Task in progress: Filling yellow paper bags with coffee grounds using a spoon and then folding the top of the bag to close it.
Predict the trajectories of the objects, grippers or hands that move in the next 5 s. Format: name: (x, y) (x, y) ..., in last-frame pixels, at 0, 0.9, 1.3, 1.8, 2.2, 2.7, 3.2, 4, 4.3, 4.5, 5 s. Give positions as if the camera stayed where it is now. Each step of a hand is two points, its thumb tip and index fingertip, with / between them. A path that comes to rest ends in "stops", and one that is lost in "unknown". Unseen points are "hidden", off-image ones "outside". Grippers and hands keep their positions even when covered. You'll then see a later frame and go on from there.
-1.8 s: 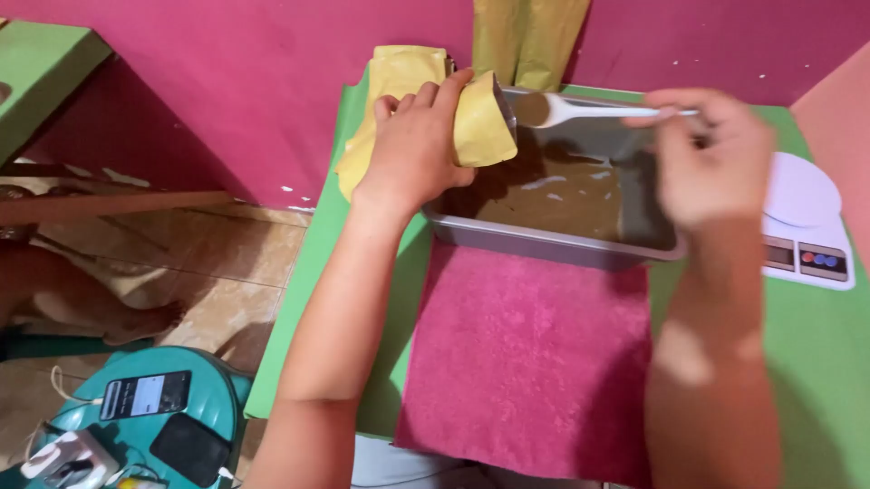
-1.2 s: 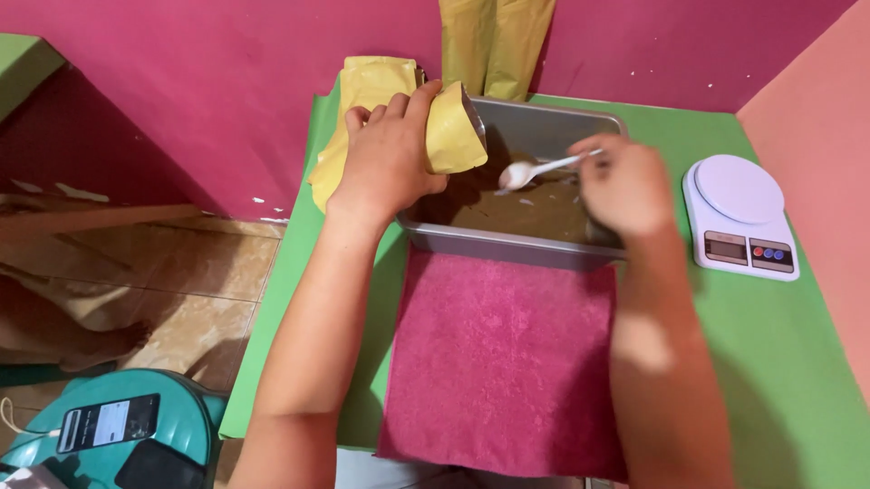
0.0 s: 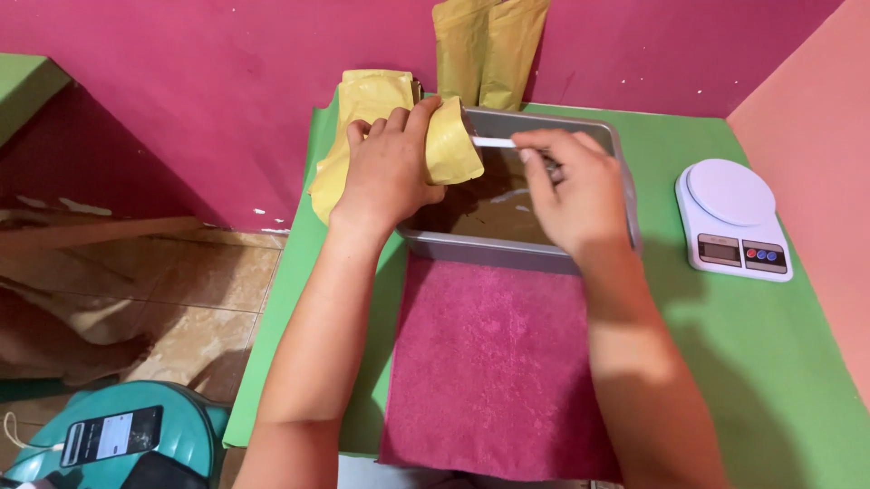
yellow foil-lined paper pouch: (439, 144) (438, 145) (437, 143) (438, 144) (438, 144) (423, 144) (339, 222) (335, 217) (344, 211) (338, 211) (333, 220)
white plastic spoon: (498, 143) (511, 178) (568, 128) (512, 136) (564, 114) (542, 163) (549, 223) (540, 216) (539, 218) (538, 225) (559, 213)
left hand: (433, 192)/(434, 103) (434, 189)/(432, 102) (437, 195)/(432, 101) (438, 196)/(431, 102) (439, 194)/(432, 103) (428, 195)/(409, 96) (382, 249)/(296, 189) (371, 275)/(293, 208) (377, 268)/(300, 211) (375, 265)/(290, 206) (372, 265)/(284, 207)
right hand: (529, 157)/(513, 145) (551, 179)/(530, 169) (631, 129)/(611, 122) (560, 146)/(537, 136) (633, 123)/(614, 108) (598, 154)/(579, 150) (594, 234)/(580, 218) (593, 236)/(580, 219) (589, 237)/(578, 229) (589, 251)/(575, 240) (604, 248)/(589, 234)

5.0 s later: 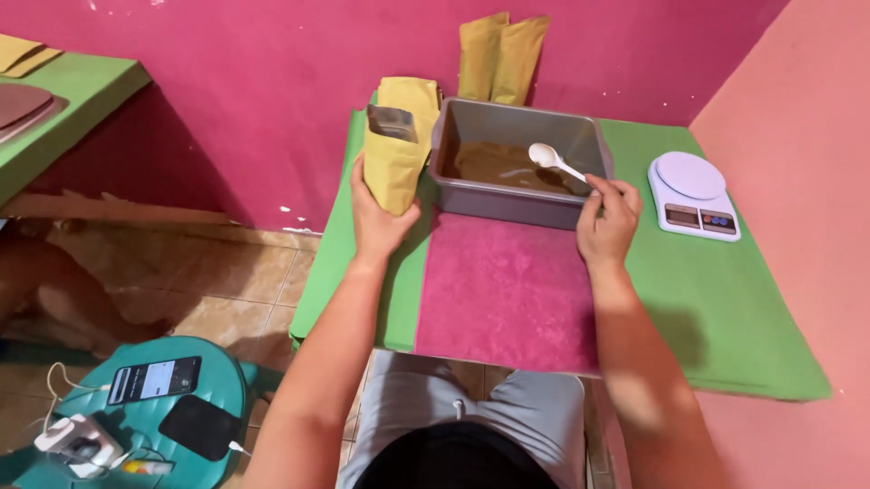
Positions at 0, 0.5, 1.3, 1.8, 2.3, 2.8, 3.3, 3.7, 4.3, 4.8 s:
yellow foil-lined paper pouch: (391, 163) (404, 134) (435, 101) (440, 115) stops
white plastic spoon: (564, 166) (562, 155) (547, 120) (532, 77) (549, 75) (529, 130) (553, 111) (521, 81) (540, 125) (528, 129)
left hand: (418, 203)/(356, 150) (424, 179)/(372, 127) (420, 146)/(402, 75) (420, 158)/(410, 89) stops
right hand: (599, 193)/(587, 180) (599, 162)/(585, 156) (592, 111)/(575, 108) (588, 62)/(563, 60) (602, 68)/(582, 66) (561, 120)/(544, 123) (595, 102)/(578, 100) (567, 79)/(544, 77) (565, 116)/(553, 116) (565, 120)/(548, 121)

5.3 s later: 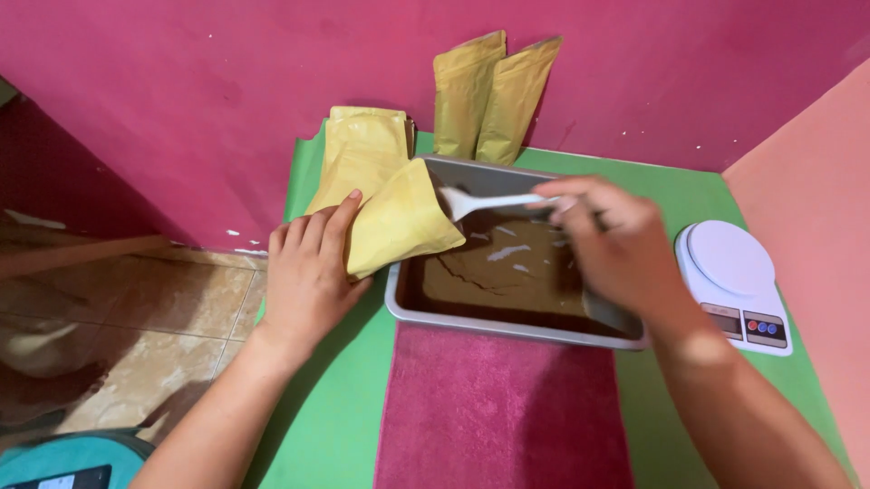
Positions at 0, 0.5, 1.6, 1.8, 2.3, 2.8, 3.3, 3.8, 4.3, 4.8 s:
yellow foil-lined paper pouch: (401, 220) (403, 217) (404, 222) (402, 218) (403, 218) (403, 220) (400, 217) (400, 215) (401, 217) (382, 206)
white plastic spoon: (500, 201) (523, 264) (493, 205) (548, 195) (514, 235) (547, 178) (541, 176) (510, 213) (545, 172) (589, 228)
left hand: (366, 281)/(354, 193) (361, 274)/(355, 190) (368, 284)/(359, 195) (362, 281)/(354, 193) (361, 273)/(355, 189) (361, 280)/(356, 192) (359, 272)/(350, 189) (362, 267)/(349, 190) (359, 273)/(351, 189) (366, 270)/(334, 186)
right hand: (570, 200)/(540, 195) (573, 257)/(552, 256) (563, 219)/(531, 208) (615, 198)/(587, 187) (558, 230)/(534, 224) (622, 180)/(599, 163) (597, 178)/(575, 173) (552, 209)/(528, 201) (620, 167)/(593, 153) (650, 233)/(640, 212)

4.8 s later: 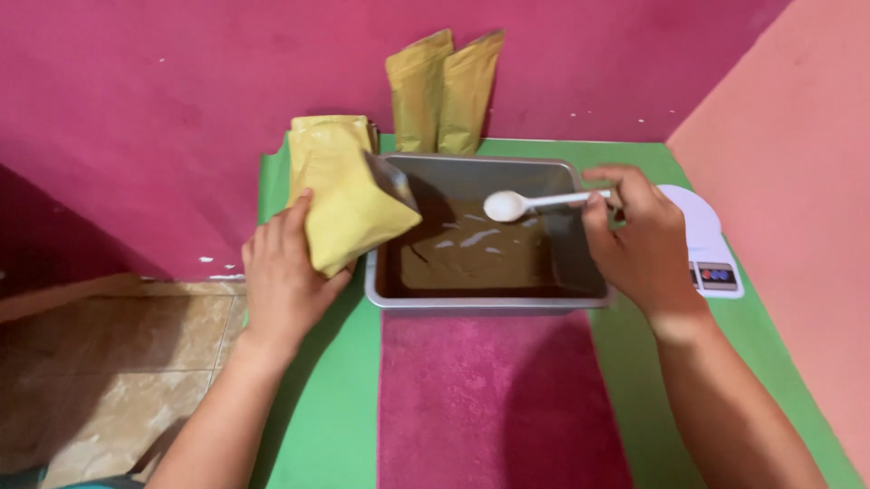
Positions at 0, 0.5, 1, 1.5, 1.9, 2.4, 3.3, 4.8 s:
yellow foil-lined paper pouch: (353, 206) (276, 218) (353, 321) (477, 328) (485, 333) (472, 324) (458, 327) (455, 317)
white plastic spoon: (546, 201) (586, 283) (594, 286) stops
left hand: (346, 271)/(304, 191) (328, 270)/(242, 212) (415, 384)/(300, 320) (481, 406)/(441, 324) (495, 409)/(471, 356) (483, 390)/(462, 351) (442, 357)/(430, 337) (419, 358)/(420, 351)
right hand: (600, 198)/(589, 180) (627, 288)/(615, 282) (557, 381)/(558, 389) (487, 401)/(488, 356) (480, 407)/(489, 360) (481, 393)/(490, 354) (482, 372)/(490, 342) (497, 360)/(498, 352)

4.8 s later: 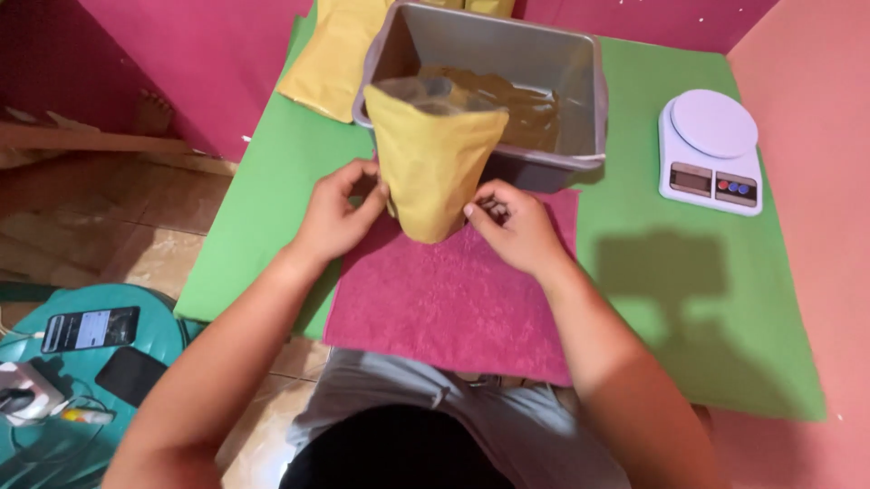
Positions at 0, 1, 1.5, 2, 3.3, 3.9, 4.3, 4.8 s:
yellow foil-lined paper pouch: (431, 158) (429, 179) (451, 180) (462, 186) (285, 111) outside outside outside
white plastic spoon: (587, 159) (587, 159) (587, 159) hidden (565, 159) (550, 111) (491, 67) (498, 54)
left hand: (389, 188)/(390, 181) (427, 234)/(431, 171) (430, 238)/(430, 174) (412, 242)/(419, 195) (360, 168)/(309, 124) outside (315, 5)/outside (334, 39)/outside
right hand: (467, 212)/(469, 205) (457, 227)/(460, 203) (462, 236)/(464, 200) (466, 228)/(472, 194) (591, 147)/(595, 140) (571, 86)/(569, 89) (509, 39)/(504, 44) (534, 25)/(527, 31)

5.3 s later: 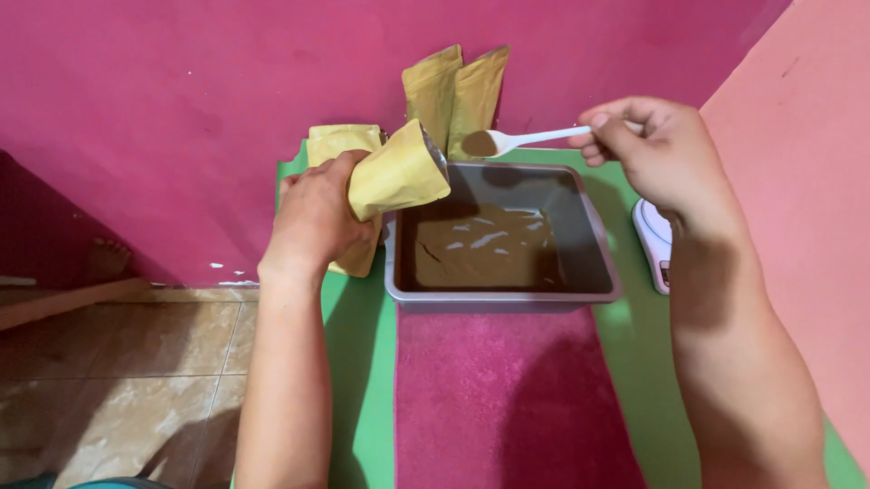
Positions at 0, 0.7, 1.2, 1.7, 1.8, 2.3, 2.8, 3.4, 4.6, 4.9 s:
white plastic spoon: (530, 137) (509, 186) (470, 209) (504, 181) (511, 169) (460, 153) (466, 222) (517, 175) (517, 206) (467, 213)
left hand: (372, 223)/(368, 160) (355, 228)/(348, 157) (355, 226)/(353, 155) (355, 227)/(356, 156) (353, 228)/(354, 158) (358, 230)/(359, 162) (353, 227)/(349, 157) (352, 225)/(353, 160) (357, 227)/(357, 160) (364, 226)/(366, 165)
right hand: (596, 117)/(581, 120) (537, 178)/(532, 175) (496, 201)/(489, 202) (546, 175)/(537, 172) (561, 164)/(551, 159) (498, 152)/(485, 146) (491, 215)/(483, 214) (565, 171)/(555, 166) (542, 197)/(537, 198) (495, 206)/(485, 207)

